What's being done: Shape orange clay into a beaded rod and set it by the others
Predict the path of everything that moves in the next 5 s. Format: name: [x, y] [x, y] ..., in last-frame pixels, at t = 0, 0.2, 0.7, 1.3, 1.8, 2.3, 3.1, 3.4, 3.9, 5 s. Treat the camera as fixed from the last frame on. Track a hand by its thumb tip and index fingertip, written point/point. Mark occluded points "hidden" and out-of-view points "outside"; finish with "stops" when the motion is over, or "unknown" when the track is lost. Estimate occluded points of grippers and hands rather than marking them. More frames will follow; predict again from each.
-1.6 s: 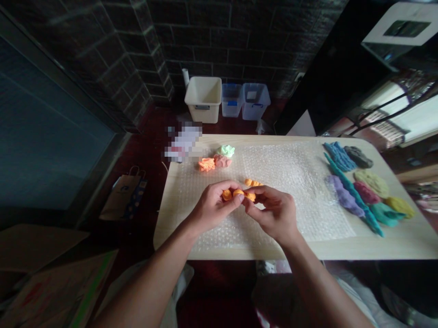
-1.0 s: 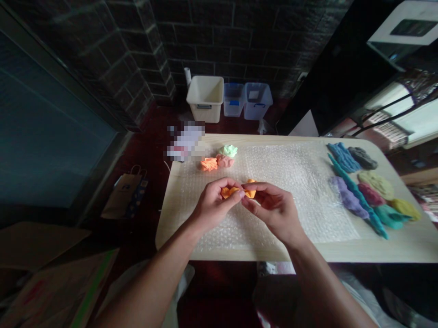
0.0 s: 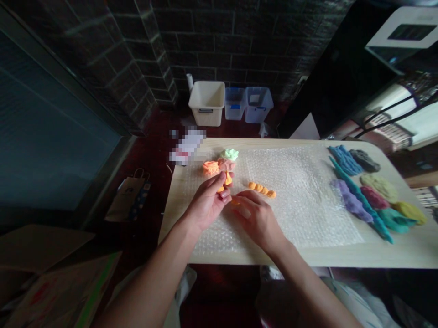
small orange clay ball: [222, 187] [221, 185] [218, 191] hidden hidden [298, 180] [316, 193] [293, 185] [275, 181] [272, 182]
left hand: [227, 172]/[229, 176] [235, 180]/[232, 184] [226, 175]/[229, 179] [225, 172]/[227, 178] [238, 184]/[263, 217] [203, 186]/[220, 194] [233, 187]/[237, 193] [224, 175]/[228, 182] [217, 171]/[222, 177] [221, 173]/[225, 179]
right hand: [238, 207]/[231, 203] [244, 202]/[243, 184] [251, 200]/[247, 195] [257, 195]/[255, 192] [241, 210]/[235, 207] [300, 167]/[297, 174] [319, 174]/[306, 181] [300, 169]/[289, 178] [284, 171]/[274, 176] [274, 175]/[276, 177]

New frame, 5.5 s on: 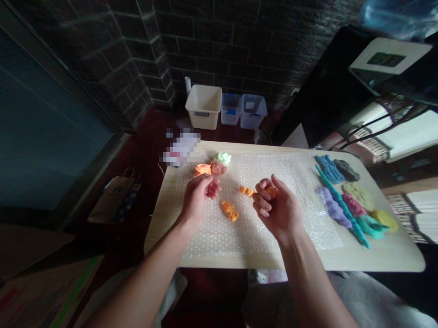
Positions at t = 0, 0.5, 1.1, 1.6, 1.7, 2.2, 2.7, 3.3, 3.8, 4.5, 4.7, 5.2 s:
small orange clay ball: [271, 192] [271, 196] [269, 196] [268, 197] [267, 197] [257, 192] [270, 195] [259, 198] [265, 190] [278, 194] [269, 191] [266, 189]
right hand: [268, 178]/[266, 186] [269, 175]/[263, 193] [267, 181]/[269, 193] [267, 174]/[269, 196] [263, 177]/[260, 184] [258, 190]/[259, 188] [265, 176]/[265, 198] [254, 182]/[252, 185] [272, 175]/[269, 186] [279, 171]/[273, 199] [266, 177]/[266, 189] [271, 179]/[271, 189]

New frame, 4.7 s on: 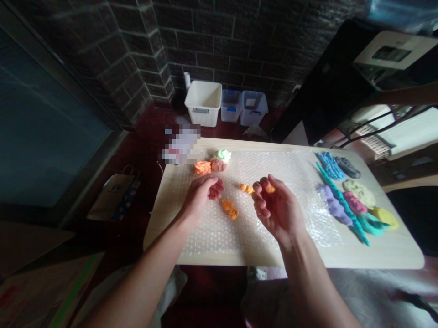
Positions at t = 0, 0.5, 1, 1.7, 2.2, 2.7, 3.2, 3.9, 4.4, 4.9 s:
small orange clay ball: [270, 189] [267, 187] [274, 193] [259, 191] [259, 192] [260, 189] [264, 191] [263, 193] [272, 181] hidden
right hand: [267, 174]/[267, 187] [272, 176]/[272, 187] [267, 176]/[270, 197] [260, 179]/[256, 186] [256, 182]/[258, 184] [262, 187]/[258, 185] [261, 177]/[261, 193] [262, 174]/[259, 196] [272, 163]/[270, 178] [278, 159]/[286, 184]

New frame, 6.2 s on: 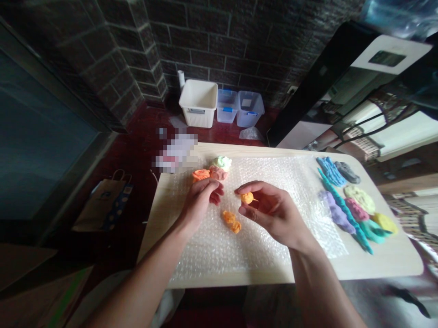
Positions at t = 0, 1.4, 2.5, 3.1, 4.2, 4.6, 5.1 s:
beaded orange clay rod: hidden [250, 184] [237, 215] [233, 211] [225, 258] [251, 243] [260, 234]
small orange clay ball: [247, 197] [270, 194] [268, 199] hidden hidden hidden hidden
left hand: [221, 183]/[223, 189] [225, 180]/[227, 178] [250, 219]/[251, 218] [244, 214]/[246, 212] [247, 279]/[244, 259] [279, 261]/[269, 247] [285, 250]/[273, 237]
right hand: [241, 211]/[241, 195] [256, 201]/[259, 202] [271, 204]/[265, 191] [273, 198]/[287, 219] [297, 220]/[303, 218] [292, 196]/[307, 222] [300, 195]/[313, 226]

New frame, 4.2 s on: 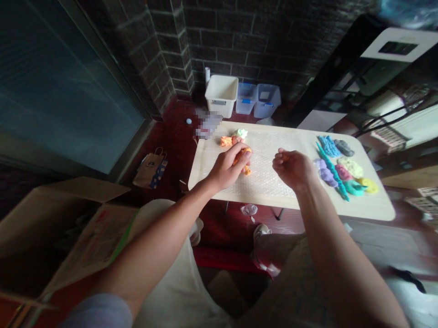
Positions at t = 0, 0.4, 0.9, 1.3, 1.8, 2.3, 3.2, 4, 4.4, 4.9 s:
beaded orange clay rod: [243, 153] [255, 148] [261, 151] [258, 150] [256, 154] [257, 153] stops
small orange clay ball: hidden hidden hidden [281, 149] [276, 144] [272, 146] [272, 147] [273, 151] stops
left hand: [252, 152]/[251, 157] [266, 147]/[264, 152] [271, 151]/[268, 155] [266, 150]/[264, 154] [268, 155]/[264, 152] [269, 156]/[264, 155] [270, 156]/[267, 152] [270, 156]/[263, 154] stops
right hand: [284, 153]/[287, 151] [281, 139]/[290, 154] [287, 139]/[293, 156] [285, 145]/[281, 142] [277, 147]/[279, 141] [272, 153]/[273, 144] [272, 153]/[272, 143] [272, 156]/[269, 150] stops

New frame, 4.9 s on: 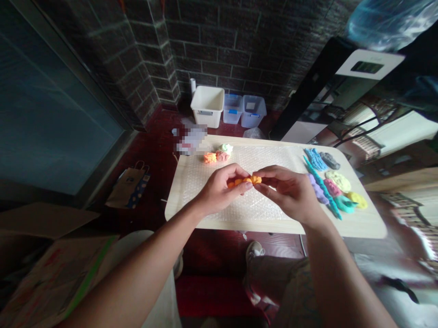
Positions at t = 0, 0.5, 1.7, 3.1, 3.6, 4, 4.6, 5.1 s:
beaded orange clay rod: [244, 181] [249, 174] [259, 174] [259, 189] [259, 187] [256, 187] [254, 183] [252, 182]
small orange clay ball: [258, 179] [253, 172] hidden hidden hidden hidden hidden hidden
left hand: [256, 185]/[249, 181] [251, 175]/[248, 177] [250, 186]/[243, 178] [252, 196]/[254, 190] [257, 190]/[253, 187] [257, 189]/[253, 185] [254, 183]/[251, 182] [252, 181]/[250, 181]
right hand: [257, 186]/[253, 179] [262, 181]/[260, 164] [269, 173]/[269, 168] [253, 193]/[251, 188] [252, 194]/[251, 185] [255, 192]/[254, 186] [262, 189]/[261, 181] [263, 189]/[261, 176]

